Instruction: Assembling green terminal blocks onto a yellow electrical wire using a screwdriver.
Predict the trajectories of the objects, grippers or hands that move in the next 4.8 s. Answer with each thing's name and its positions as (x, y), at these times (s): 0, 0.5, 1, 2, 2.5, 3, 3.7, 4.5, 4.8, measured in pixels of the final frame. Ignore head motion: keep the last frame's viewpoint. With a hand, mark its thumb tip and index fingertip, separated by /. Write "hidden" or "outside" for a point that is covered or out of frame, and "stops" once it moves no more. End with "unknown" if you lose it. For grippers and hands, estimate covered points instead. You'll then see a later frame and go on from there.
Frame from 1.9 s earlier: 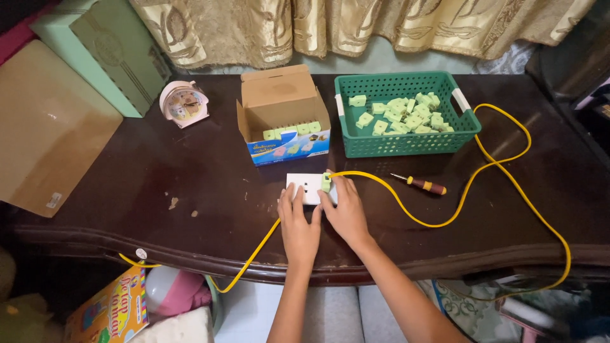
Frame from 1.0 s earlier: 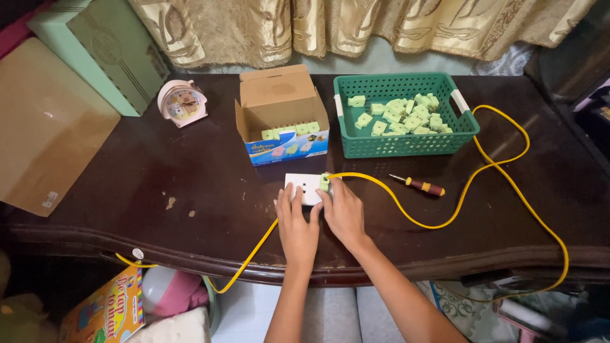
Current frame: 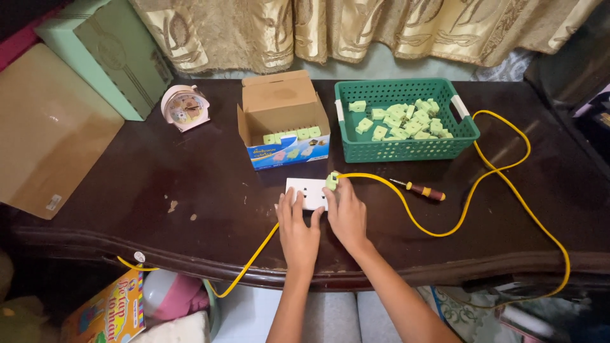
light green plug housing: (332, 181) (358, 196) (383, 211) stops
yellow electrical wire: (440, 235) (457, 247) (484, 258) (493, 261) stops
red and yellow screwdriver: (420, 190) (420, 190) (417, 188) (394, 194) (388, 198) (387, 196) (381, 195) (382, 195) (388, 194)
left hand: (324, 209)/(301, 194) (353, 217)/(341, 195) (386, 219)/(380, 206) (385, 222)/(377, 205) (385, 223)/(378, 208) (386, 223)/(380, 208) (382, 222)/(377, 212) (384, 223)/(379, 212) (383, 222)/(378, 206)
right hand: (325, 190)/(337, 179) (352, 201)/(361, 194) (416, 197)/(416, 199) (391, 188)/(392, 174) (387, 196)/(388, 183) (394, 185)/(383, 176) (382, 186)/(371, 177) (388, 180)/(373, 176) (387, 182)/(390, 180)

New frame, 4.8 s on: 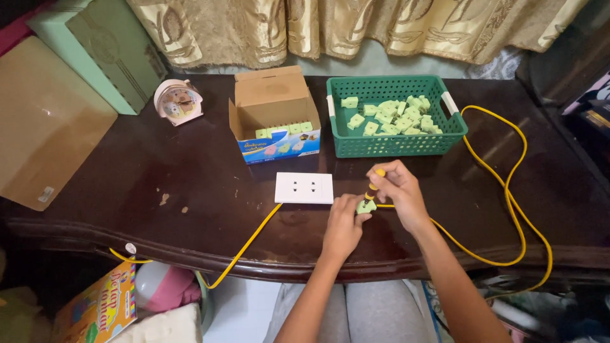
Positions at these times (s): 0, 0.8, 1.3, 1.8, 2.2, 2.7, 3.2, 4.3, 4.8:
light green plug housing: (366, 207) (365, 206) (366, 207) (363, 207) (358, 213) (356, 215) (356, 214) (354, 213) (359, 225)
red and yellow screwdriver: (373, 188) (366, 188) (372, 191) (373, 190) (363, 195) (362, 197) (363, 195) (364, 194) (372, 188)
left hand: (370, 216)/(365, 200) (368, 214)/(363, 201) (369, 214)/(365, 198) (365, 217)/(361, 198) (358, 224)/(352, 209) (357, 226)/(351, 210) (355, 225)/(350, 208) (351, 223)/(346, 204) (357, 236)/(341, 194)
right hand: (373, 176)/(377, 174) (365, 178)/(370, 172) (370, 177)/(374, 171) (379, 176)/(376, 169) (368, 189)/(359, 172) (361, 185)/(363, 180) (364, 183)/(363, 178) (365, 185)/(366, 177) (376, 177)/(376, 171)

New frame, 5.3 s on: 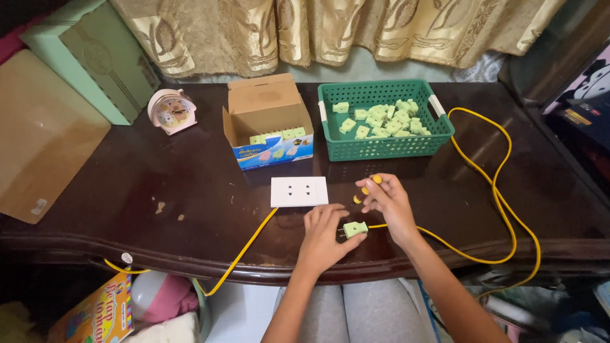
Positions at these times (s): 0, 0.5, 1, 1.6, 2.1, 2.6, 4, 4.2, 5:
light green plug housing: (355, 229) (355, 230) (353, 227) (350, 226) (350, 210) (344, 224) stops
red and yellow screwdriver: (364, 192) (382, 181) (383, 186) stops
small brass plug prong: hidden hidden hidden hidden hidden hidden (339, 211) (340, 212) (317, 214)
left hand: (364, 240)/(348, 216) (364, 240)/(346, 212) (356, 241)/(344, 226) (351, 237)/(343, 222) (348, 221)/(341, 205) (344, 232)/(337, 222) (335, 215)/(335, 211) (337, 213)/(336, 211) (314, 214)/(313, 216)
right hand: (368, 182)/(369, 178) (390, 182)/(395, 177) (390, 195)/(398, 182) (389, 191)/(394, 182) (366, 214)/(366, 210) (360, 227)/(361, 226) (368, 214)/(368, 211) (365, 215)/(366, 212) (400, 185)/(399, 184)

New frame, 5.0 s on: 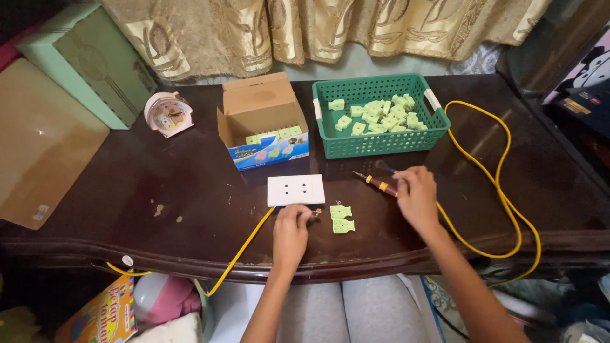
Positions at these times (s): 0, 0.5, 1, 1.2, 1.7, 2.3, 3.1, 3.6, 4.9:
red and yellow screwdriver: (378, 184) (375, 182) (354, 204) (354, 203) (355, 202) (356, 211) (357, 211) (356, 212) (357, 216)
small brass plug prong: (314, 212) (312, 201) (327, 194) (329, 193) (330, 194) (331, 203) stops
left hand: (310, 212)/(309, 215) (309, 206)/(308, 210) (326, 199)/(322, 191) (329, 199)/(325, 190) (331, 204)/(328, 195) (332, 212)/(330, 203) stops
right hand: (397, 181)/(396, 180) (374, 189)/(376, 180) (350, 211)/(352, 199) (349, 211)/(352, 199) (351, 207)/(352, 197) (347, 216)/(353, 205) (346, 218)/(349, 195) (350, 217)/(356, 209) (351, 218)/(356, 211)

